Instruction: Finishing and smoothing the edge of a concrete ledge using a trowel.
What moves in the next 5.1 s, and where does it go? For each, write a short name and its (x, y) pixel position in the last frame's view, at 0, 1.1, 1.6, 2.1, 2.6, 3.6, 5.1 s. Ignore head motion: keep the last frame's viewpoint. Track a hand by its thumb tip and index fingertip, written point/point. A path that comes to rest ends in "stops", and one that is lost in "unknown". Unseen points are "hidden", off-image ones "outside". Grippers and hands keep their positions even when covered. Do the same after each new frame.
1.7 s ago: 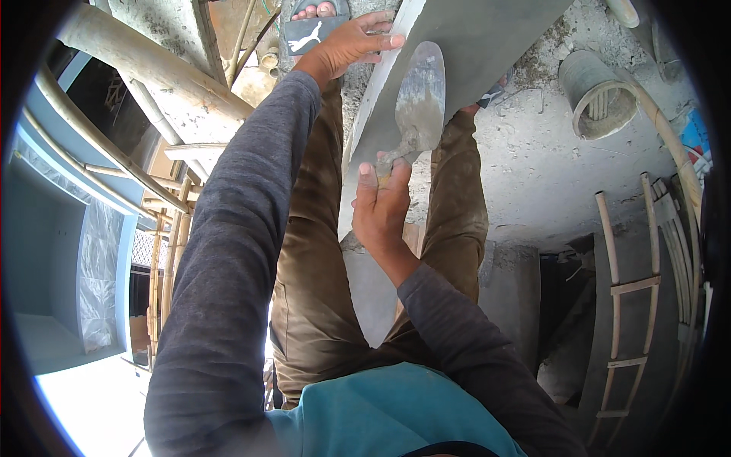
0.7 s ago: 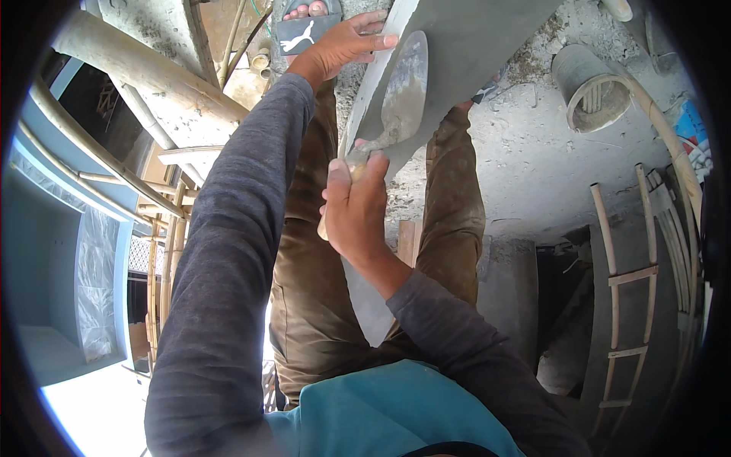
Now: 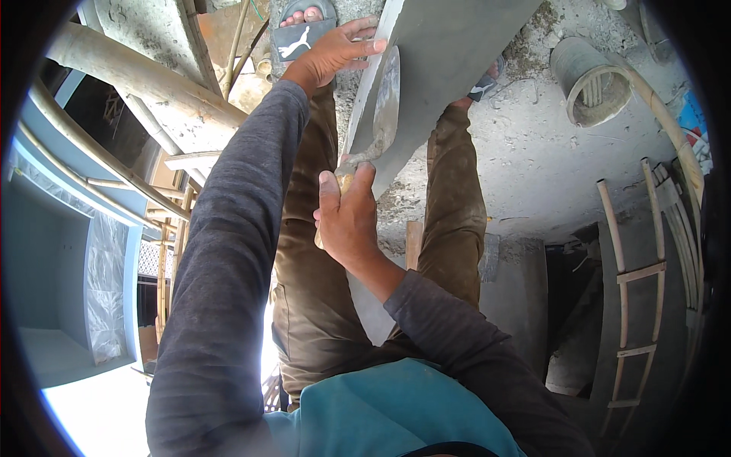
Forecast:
metal trowel with wooden handle: (383, 123) (368, 152) (364, 167) (367, 168) (369, 174) (400, 100) (395, 108)
left hand: (386, 43)/(374, 20) (389, 52)/(370, 23) (391, 66)/(377, 33) (377, 77)/(376, 46) (380, 68)/(375, 43) (383, 51)/(377, 28) (385, 48)/(378, 30)
right hand: (328, 173)/(346, 163) (327, 197)/(346, 190) (329, 208)/(345, 205) (335, 213)/(350, 203) (338, 223)/(351, 211) (399, 154)/(422, 127) (388, 158)/(411, 132)

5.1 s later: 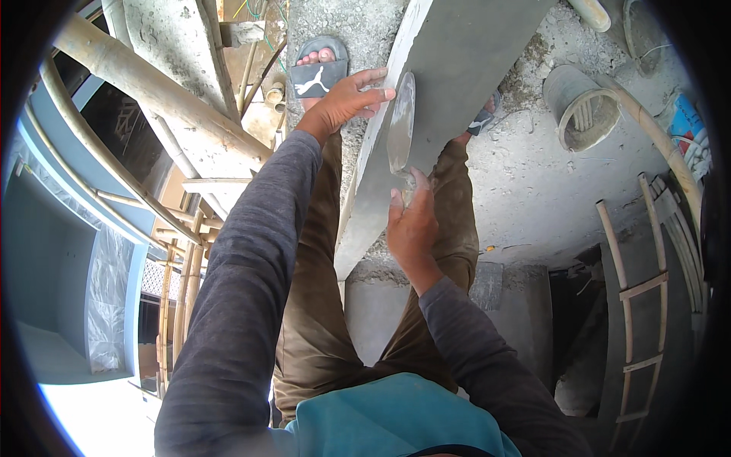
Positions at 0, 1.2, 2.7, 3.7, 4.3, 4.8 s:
metal trowel with wooden handle: (401, 145) (403, 150) (382, 179) (370, 207) (366, 215) (373, 224)
left hand: (393, 89)/(385, 70) (399, 91)/(387, 72) (394, 87)/(388, 75) (393, 100)/(386, 75) (394, 101)/(385, 76) (390, 116)/(383, 75)
right hand: (395, 191)/(416, 167) (400, 198)/(418, 172) (385, 227)/(399, 200) (375, 248)/(387, 225) (371, 255)/(383, 233) (382, 266)/(392, 242)

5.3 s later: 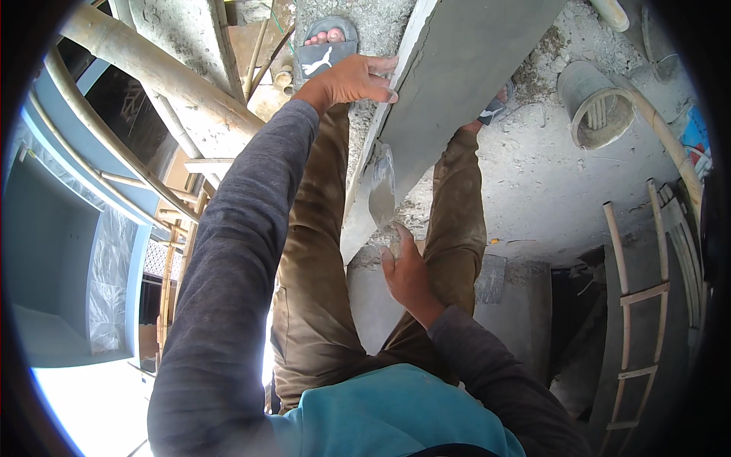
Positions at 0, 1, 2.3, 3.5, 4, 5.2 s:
metal trowel with wooden handle: (383, 201) (428, 103) (451, 141) (465, 135) (568, 117) (560, 81)
left hand: (394, 96)/(394, 60) (390, 97)/(396, 60) (419, 62)/(405, 27) (449, 0)/outside outside outside
right hand: (385, 247)/(397, 221) (417, 160)/(440, 129) (428, 199)/(446, 174) (436, 189)/(455, 168) (499, 135)/(513, 126) (512, 107)/(524, 99)

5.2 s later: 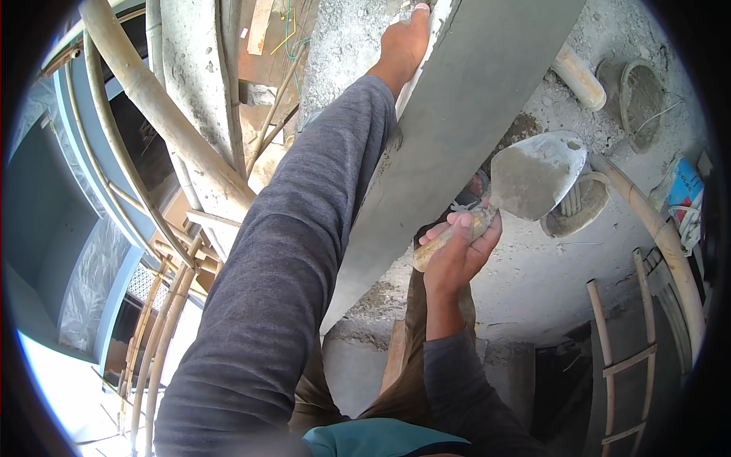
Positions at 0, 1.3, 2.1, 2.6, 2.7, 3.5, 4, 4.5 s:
metal trowel with wooden handle: (524, 186) (527, 186) (528, 184) (492, 169) (499, 170) (513, 171) stops
long wooden formwork board with nails: (407, 94) (408, 122) (413, 107) (415, 106) (418, 105) (417, 105) (411, 118) (412, 116)
left hand: (426, 18)/(416, 37) (445, 75)/(431, 44) (457, 62)/(440, 30) (437, 25)/(437, 30) (432, 0)/(446, 23) outside/(447, 6) (427, 28)/(421, 57) (405, 31)/(421, 54)
right hand: (471, 215)/(491, 204) (475, 212)/(492, 200) (474, 210)/(492, 198) (448, 214)/(471, 195) (448, 212)/(472, 194) (461, 208)/(483, 194) stops

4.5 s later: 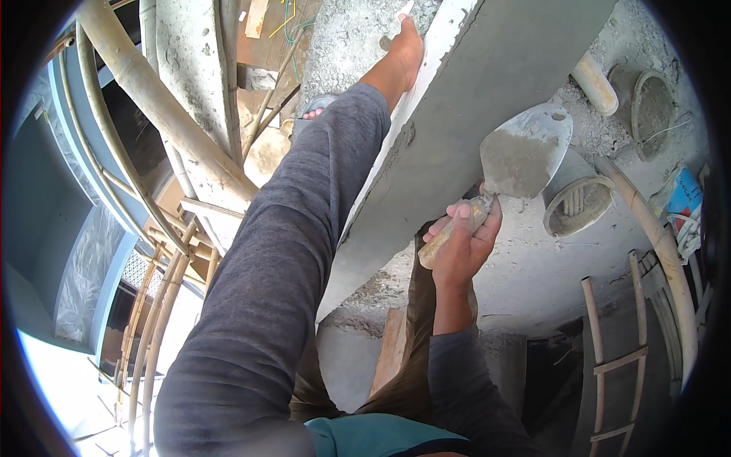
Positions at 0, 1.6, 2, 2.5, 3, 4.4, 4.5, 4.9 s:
metal trowel with wooden handle: (516, 163) (522, 172) (527, 172) (518, 171) (515, 170) (528, 181) stops
long wooden formwork board with nails: (409, 103) (402, 111) (391, 136) (395, 139) (403, 138) (399, 122) (406, 118) (406, 104)
left hand: (404, 13)/(419, 38) (429, 72)/(429, 33) (391, 143)/(386, 85) (369, 213)/(372, 154) (362, 220)/(375, 156) (380, 180)/(390, 115) (383, 177)/(391, 110) (450, 47)/(434, 18)
right hand: (464, 203)/(484, 187) (470, 207)/(489, 191) (473, 206)/(491, 191) (471, 208)/(488, 191) (463, 209)/(482, 188) (473, 214)/(491, 191) stops

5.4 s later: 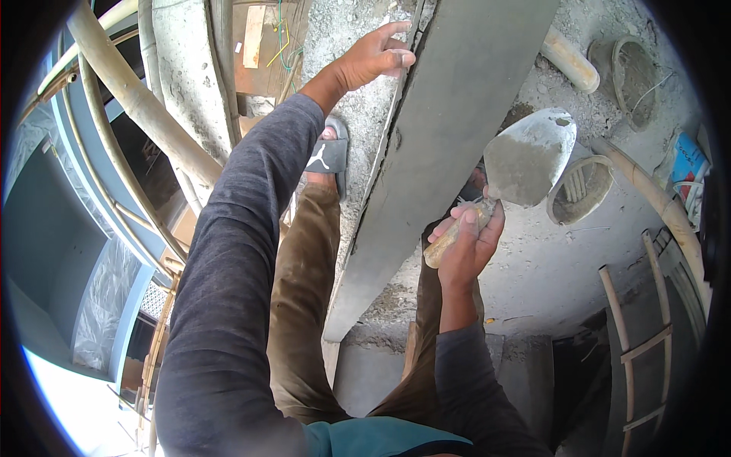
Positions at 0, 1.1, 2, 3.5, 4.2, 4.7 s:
metal trowel with wooden handle: (520, 169) (521, 164) (506, 162) (560, 249) (464, 101) (424, 199)
long wooden formwork board with nails: (391, 114) (396, 117) (363, 125) (295, 120) (81, 283) (120, 309)
left hand: (413, 56)/(401, 21) (415, 67)/(402, 34) (386, 57)/(369, 22) (325, 113)/(281, 41) (64, 312)/(68, 233) (79, 360)/(79, 284)
right hand: (471, 207)/(483, 190) (465, 202)/(482, 178) (459, 205)/(474, 180) (505, 289)/(521, 257) (497, 161)/(507, 136) (465, 228)/(462, 208)

